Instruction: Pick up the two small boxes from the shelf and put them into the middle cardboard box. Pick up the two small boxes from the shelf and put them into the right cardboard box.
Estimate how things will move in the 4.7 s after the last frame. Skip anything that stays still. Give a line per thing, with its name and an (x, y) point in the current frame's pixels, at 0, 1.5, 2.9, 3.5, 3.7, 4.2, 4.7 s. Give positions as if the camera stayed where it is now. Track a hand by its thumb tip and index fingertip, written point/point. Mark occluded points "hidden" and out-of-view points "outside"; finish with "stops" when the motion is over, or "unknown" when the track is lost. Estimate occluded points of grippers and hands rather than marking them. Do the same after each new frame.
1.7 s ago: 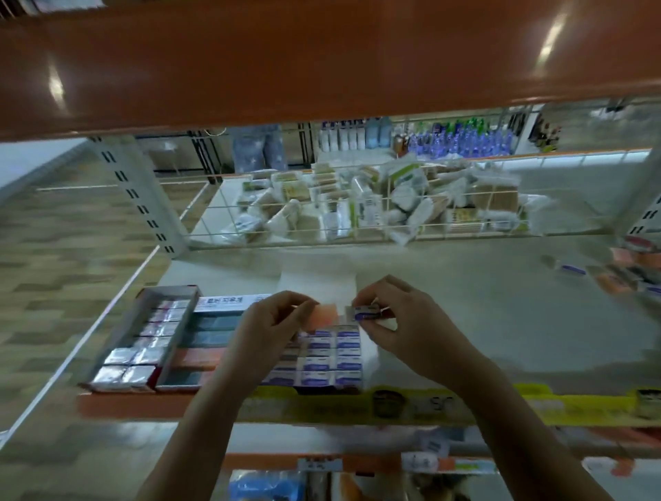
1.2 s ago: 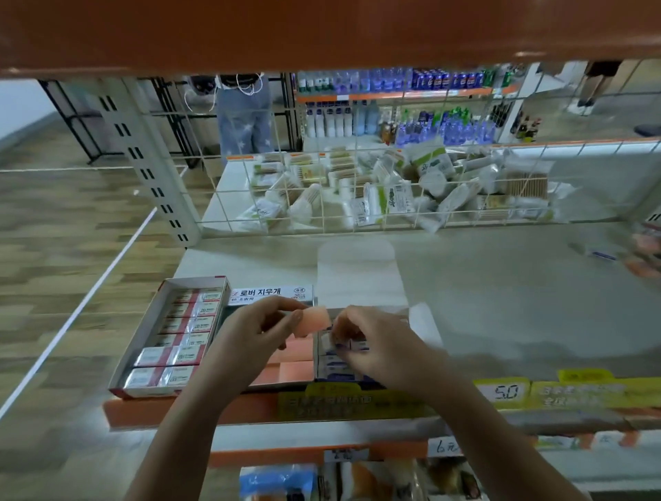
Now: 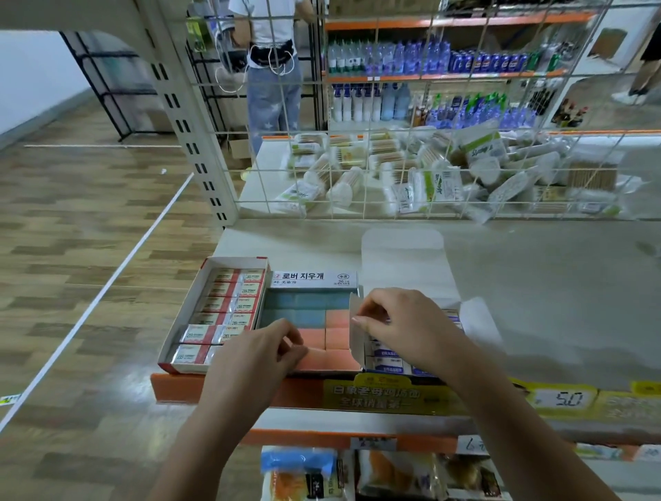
blue and white boxed eraser: hidden hidden (642, 223) (415, 287) (391, 308) (389, 326) hidden
blue and white boxed eraser: hidden hidden outside (474, 279) (435, 295) (440, 312) (427, 325)
left hand: (310, 341)/(306, 335) outside (634, 228)/(649, 210) (410, 294)/(422, 273) (394, 310)/(403, 293) (394, 320)/(394, 311) (388, 320)/(390, 316)
right hand: (351, 313)/(354, 312) outside outside (470, 292)/(483, 273) (432, 306)/(437, 288) (443, 318)/(439, 305) (424, 325)/(417, 312)

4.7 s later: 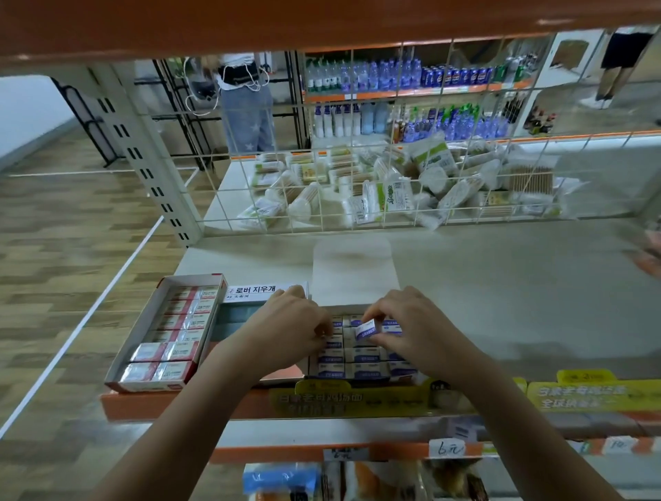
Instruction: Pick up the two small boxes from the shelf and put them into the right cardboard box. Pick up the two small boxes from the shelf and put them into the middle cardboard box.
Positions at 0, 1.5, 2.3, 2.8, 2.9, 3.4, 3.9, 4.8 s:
pink eraser: hidden hidden (660, 266) outside outside (515, 261) (290, 294) (185, 318)
teal eraser: hidden hidden outside outside outside (556, 261) (341, 284) (226, 358)
left hand: (333, 327)/(337, 323) (632, 295)/(621, 278) outside/(655, 263) outside (647, 231)/outside (495, 249)/(514, 261) (276, 284)/(288, 289) (176, 310)/(182, 312)
right hand: (364, 330)/(358, 318) outside outside outside outside (558, 279)/(570, 248) (340, 300)/(345, 271) (213, 360)/(218, 339)

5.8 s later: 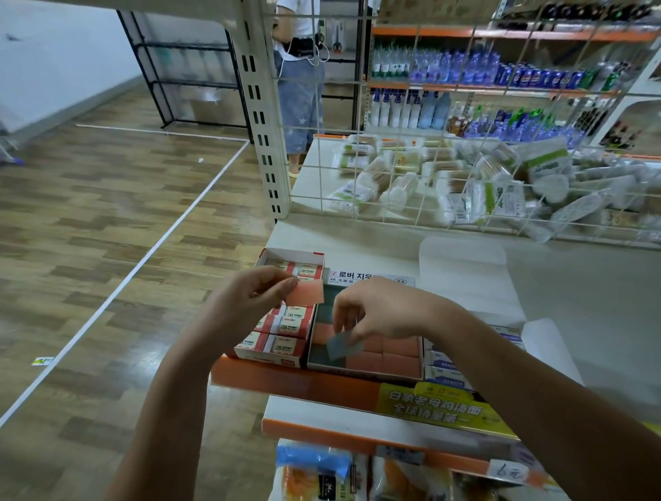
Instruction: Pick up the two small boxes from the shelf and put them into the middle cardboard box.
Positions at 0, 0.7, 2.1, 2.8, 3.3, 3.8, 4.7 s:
pink eraser: (305, 292) (297, 298) (339, 298) hidden hidden hidden hidden
teal eraser: (343, 345) (330, 352) stops
left hand: (295, 281)/(303, 284) (286, 288)/(295, 293) (353, 292)/(352, 283) (524, 260)/(519, 245) outside outside outside
right hand: (338, 339)/(331, 328) (330, 343)/(321, 337) (372, 282)/(368, 270) (522, 264)/(518, 242) outside outside outside

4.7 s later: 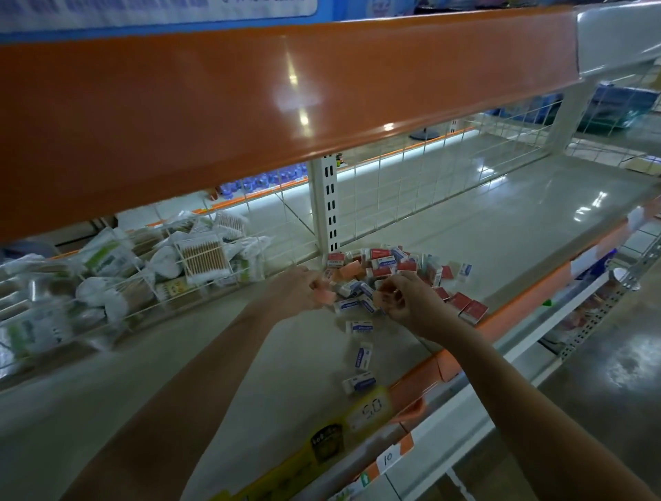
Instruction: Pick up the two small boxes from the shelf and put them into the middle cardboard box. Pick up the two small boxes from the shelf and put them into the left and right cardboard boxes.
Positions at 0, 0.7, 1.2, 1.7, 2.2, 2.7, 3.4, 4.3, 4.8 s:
pink eraser: (323, 295) (170, 376) outside outside outside outside hidden hidden hidden
pink eraser: (385, 300) (227, 350) outside outside outside outside outside hidden hidden
left hand: (327, 302)/(322, 289) (179, 398)/(167, 369) outside outside outside outside outside outside (325, 345)/(326, 316)
right hand: (380, 305)/(378, 286) (230, 371)/(216, 345) outside outside outside outside outside (9, 459)/(18, 409) (361, 349)/(361, 315)

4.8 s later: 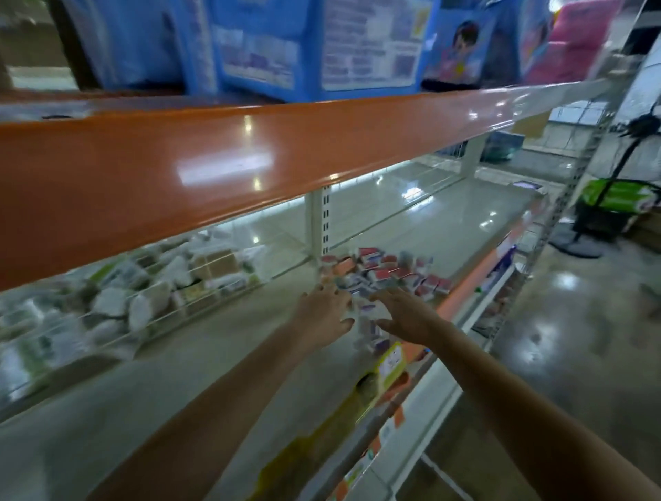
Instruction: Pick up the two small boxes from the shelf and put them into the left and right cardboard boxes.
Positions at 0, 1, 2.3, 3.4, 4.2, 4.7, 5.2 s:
red and white boxed eraser: hidden (365, 274) outside outside outside outside hidden
blue and white boxed eraser: hidden (392, 276) outside outside hidden hidden hidden
left hand: (353, 316)/(346, 296) (360, 280)/(356, 264) outside outside unknown
right hand: (377, 318)/(370, 294) (395, 283)/(391, 270) outside outside outside outside outside

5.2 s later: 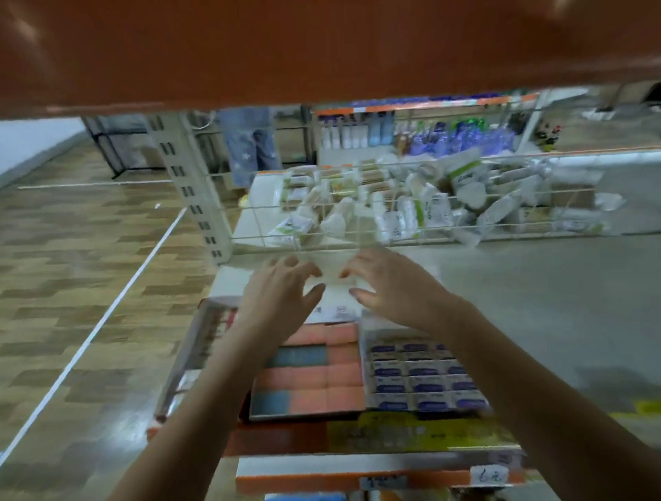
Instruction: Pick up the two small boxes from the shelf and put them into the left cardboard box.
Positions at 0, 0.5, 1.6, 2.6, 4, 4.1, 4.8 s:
red and white boxed eraser: hidden hidden hidden outside (256, 329) (228, 335) (203, 351)
red and white boxed eraser: hidden hidden hidden outside (333, 312) (304, 317) (234, 324)
left hand: (324, 279)/(321, 266) (621, 285)/(612, 261) outside outside (233, 325)/(244, 324) (208, 329)/(220, 328) (197, 335)/(203, 327)
right hand: (346, 287)/(336, 272) (625, 278)/(623, 258) outside outside (339, 311)/(317, 298) (309, 312)/(287, 301) (235, 316)/(223, 312)

